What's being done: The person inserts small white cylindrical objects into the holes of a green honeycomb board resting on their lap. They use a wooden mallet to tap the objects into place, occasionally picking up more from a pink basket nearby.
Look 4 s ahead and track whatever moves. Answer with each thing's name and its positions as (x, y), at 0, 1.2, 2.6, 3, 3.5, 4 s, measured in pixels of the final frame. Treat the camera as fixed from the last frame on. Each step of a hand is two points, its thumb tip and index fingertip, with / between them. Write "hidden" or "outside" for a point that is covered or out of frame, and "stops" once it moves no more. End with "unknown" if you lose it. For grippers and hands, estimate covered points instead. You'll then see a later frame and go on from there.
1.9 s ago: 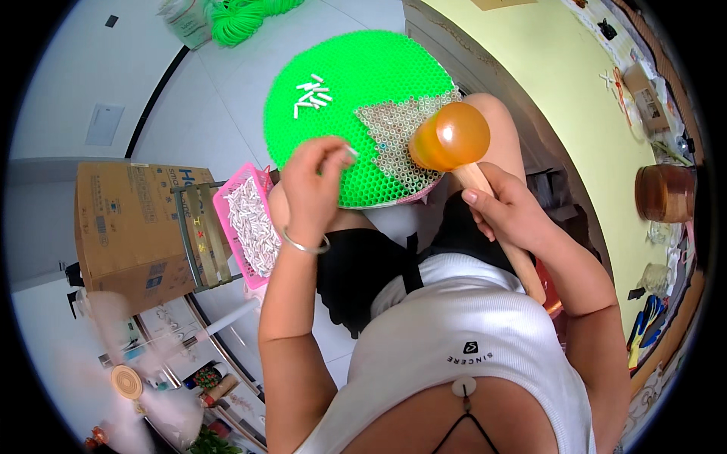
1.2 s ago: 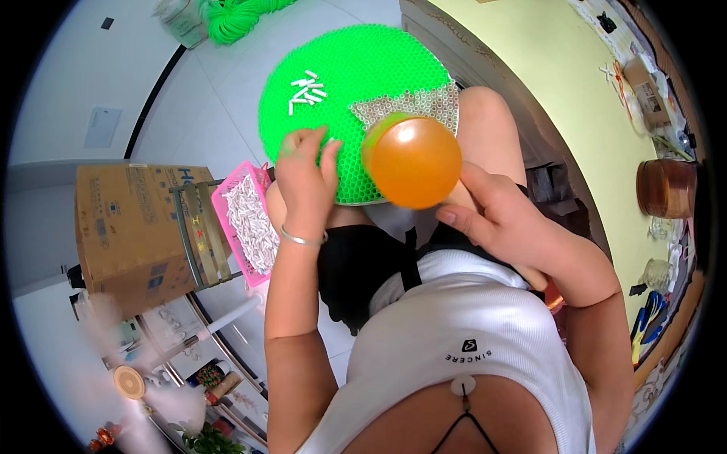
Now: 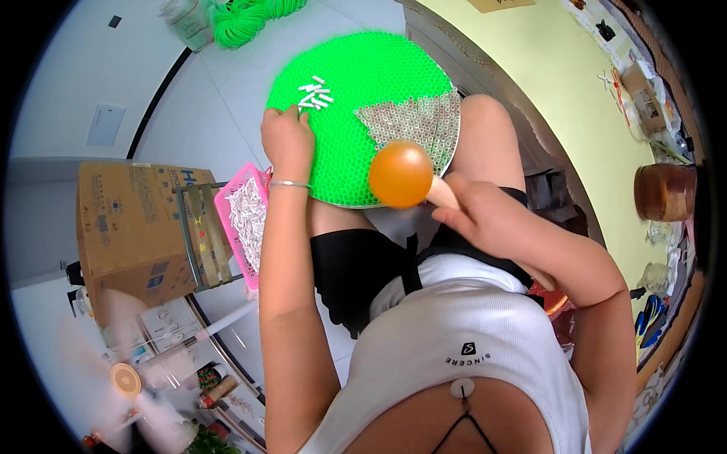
amber mallet with wooden handle: (435, 191) (445, 206) (463, 198) (463, 185) (459, 160) (449, 158)
small white cylinder: hidden hidden (329, 103) (330, 101) (364, 145) (379, 146)
left hand: (303, 116)/(296, 108) (334, 122)/(331, 108) (379, 180)/(377, 165) (322, 107)/(318, 98) (364, 148)/(360, 141) (375, 154)/(377, 149)
right hand: (437, 213)/(445, 197) (444, 228)/(446, 204) (458, 226)/(460, 208) (456, 209)/(456, 196) (453, 182)/(453, 182) (443, 181)/(446, 180)

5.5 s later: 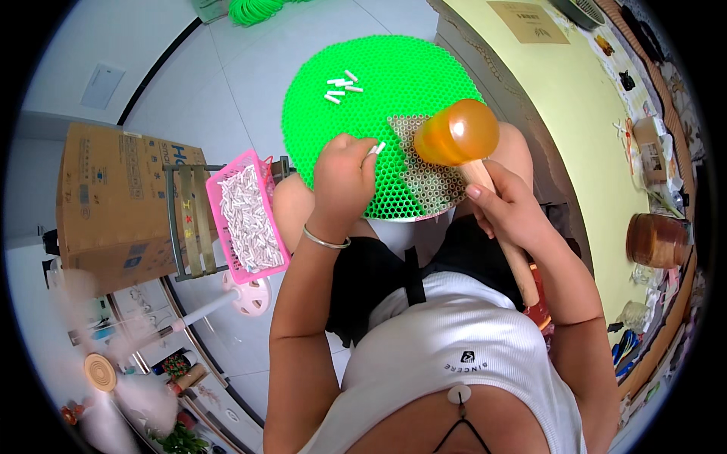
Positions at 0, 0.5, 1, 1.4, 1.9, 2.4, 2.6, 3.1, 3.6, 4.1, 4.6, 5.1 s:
amber mallet with wooden handle: (471, 166) (474, 171) (472, 171) (472, 172) (448, 183) (474, 166) (472, 170) (464, 179) (460, 178) (463, 180) (434, 173) (471, 176)
small white cylinder: (378, 149) (398, 164) (401, 166) (401, 167) (381, 147) (388, 168) (391, 170) hidden hidden hidden hidden hidden
small white cylinder: (332, 99) (332, 99) (332, 99) (332, 99) (332, 99) (332, 99) (332, 99) (332, 99) (330, 97) (387, 168) hidden hidden
small white cylinder: (336, 93) (336, 93) (336, 93) (336, 93) (336, 93) (336, 93) (336, 93) (336, 93) (336, 93) (336, 93) (337, 93) (389, 161)
left hand: (369, 152)/(372, 141) (396, 168)/(394, 160) (401, 166)/(401, 160) (401, 169)/(401, 160) (376, 154)/(375, 148) (383, 169)/(385, 162) (389, 172)/(394, 166) (342, 132)/(346, 119) (333, 108)/(335, 102) (385, 172)/(386, 163) (334, 99)/(338, 90) (382, 161)/(383, 154)
right hand: (465, 185)/(466, 190) (466, 187)/(458, 179) (465, 188)/(459, 182) (463, 190)/(458, 181) (441, 197)/(452, 183) (465, 185)/(469, 193) (464, 188)/(468, 195) (450, 205)/(455, 194) (454, 200)/(459, 204) (454, 201)/(457, 204) (433, 197)/(447, 190) (464, 198)/(468, 204)

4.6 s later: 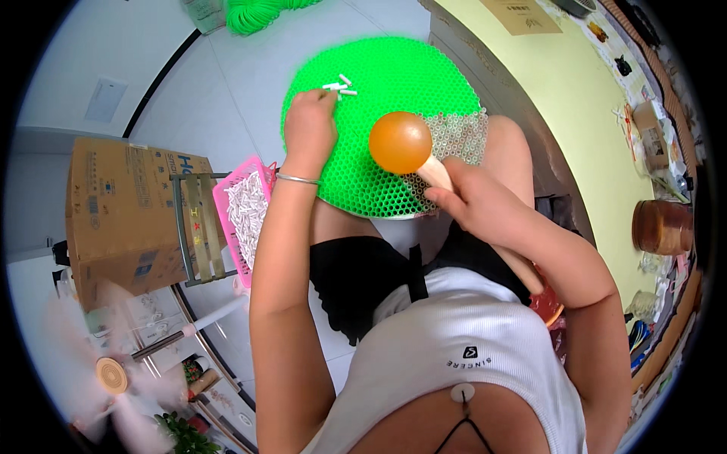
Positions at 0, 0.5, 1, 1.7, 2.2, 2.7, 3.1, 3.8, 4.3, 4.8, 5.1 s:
amber mallet with wooden handle: (431, 169) (468, 170) (448, 167) (470, 171) (464, 177) (423, 180) (470, 177) (463, 186) (457, 187) (434, 192) (470, 182)
small white cylinder: (334, 96) (387, 160) hidden hidden hidden hidden hidden hidden hidden hidden hidden
small white cylinder: (349, 92) (349, 92) (349, 92) (383, 160) (388, 171) hidden hidden hidden hidden hidden hidden
small white cylinder: (335, 84) (335, 84) (335, 84) (335, 84) (335, 84) (335, 84) (335, 84) (335, 84) (334, 86) (331, 111) (392, 178)
left hand: (332, 102)/(336, 93) (381, 161)/(381, 153) (355, 140)/(360, 130) (376, 160)/(374, 153) (387, 173)/(386, 167) (338, 91)/(338, 82) (347, 111)/(345, 103) (388, 169)/(389, 158) (333, 91)/(333, 84) (334, 117)/(333, 109) (385, 181)/(384, 173)
right hand: (430, 193)/(445, 185) (461, 192)/(467, 198) (437, 191)/(446, 188) (464, 195)/(469, 202) (459, 199)/(461, 203) (427, 204)/(439, 190) (464, 198)/(465, 200) (459, 206)/(459, 205) (447, 211)/(457, 203) (436, 216)/(448, 208) (463, 200)/(467, 204)

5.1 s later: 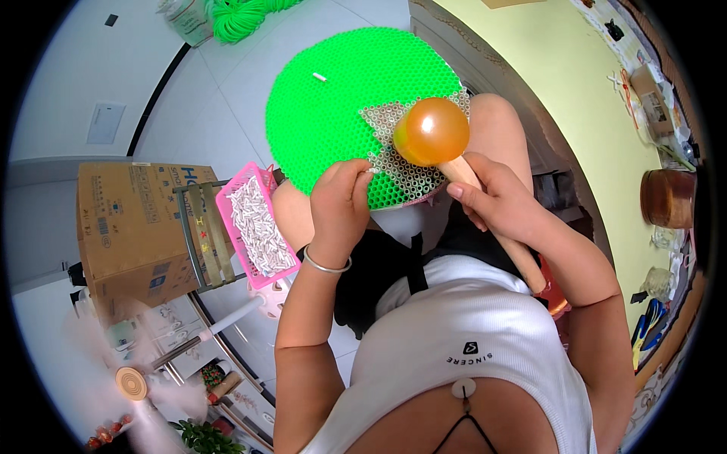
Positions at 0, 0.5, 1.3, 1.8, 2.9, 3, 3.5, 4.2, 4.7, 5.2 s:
amber mallet with wooden handle: (453, 166) (450, 169) (457, 164) (454, 165) (475, 131) (475, 130) (472, 137) (456, 151) stops
small white cylinder: (319, 77) (319, 77) (347, 122) (381, 163) hidden hidden hidden hidden hidden hidden
handful of small white cylinders: hidden hidden hidden hidden (265, 224) (265, 223) (241, 238) (302, 99) (330, 116) (330, 116)
left hand: (368, 174)/(366, 166) (375, 174)/(374, 170) (342, 128)/(339, 120) (382, 176)/(381, 169) (285, 224)/(267, 219) (284, 224)/(268, 219) (243, 230)/(245, 229) (312, 96)/(312, 96) (346, 136)/(347, 121) (370, 147)/(357, 145)
right hand: (447, 185)/(454, 189) (443, 193)/(449, 191) (453, 187)/(457, 190) (449, 186)/(454, 189) (476, 153)/(472, 149) (475, 152)/(472, 149) (470, 158)/(465, 152) (448, 171)/(446, 167) stops

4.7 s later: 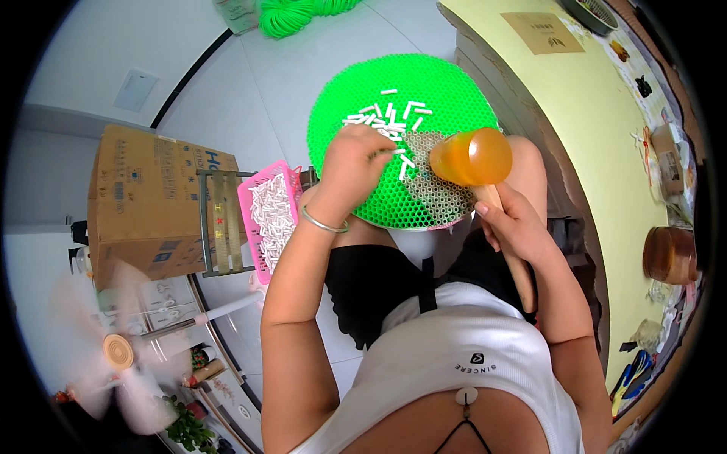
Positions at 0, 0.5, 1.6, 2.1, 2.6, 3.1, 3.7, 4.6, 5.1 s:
amber mallet with wooden handle: (483, 186) (483, 188) (475, 185) (468, 196) (480, 189) (458, 189) (465, 184) (426, 195) (470, 187)
left hand: (385, 154)/(388, 141) (404, 169)/(392, 164) (410, 198)/(410, 188) (381, 169)/(378, 163) (392, 183)/(388, 176) (390, 180)/(388, 172) (386, 171)/(379, 162) (357, 176)/(366, 168) (399, 192)/(398, 185)
right hand: (476, 203)/(470, 197) (473, 203)/(470, 198) (469, 207)/(476, 211) (459, 219)/(469, 217) (472, 209)/(477, 216) (451, 218)/(458, 211) (455, 210)/(461, 208) (431, 217)/(440, 202) (463, 213)/(467, 214)

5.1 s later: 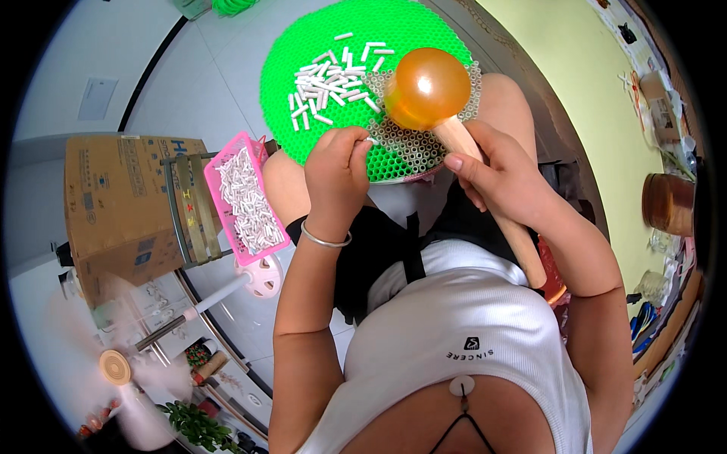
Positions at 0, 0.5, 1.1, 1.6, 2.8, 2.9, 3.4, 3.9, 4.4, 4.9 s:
amber mallet with wooden handle: (448, 126) (438, 138) (444, 129) (442, 137) (453, 136) (457, 135) (456, 144) (457, 147) (430, 169) (459, 146)
left hand: (367, 142)/(364, 134) (363, 138)/(363, 126) (367, 148)/(364, 139) (369, 147)/(371, 141) (334, 136)/(332, 126) (369, 150)/(367, 135) (382, 161)/(390, 153) (396, 156)/(407, 146) (295, 124)/(282, 121) (355, 159)/(352, 146)
right hand: (443, 157)/(449, 159) (434, 168)/(441, 165) (440, 160)/(448, 164) (438, 168)/(445, 167) (450, 165)/(456, 164) (454, 164)/(459, 164) (452, 175)/(456, 172) (452, 179)/(453, 174) (434, 198)/(447, 180) (456, 176)/(458, 175)

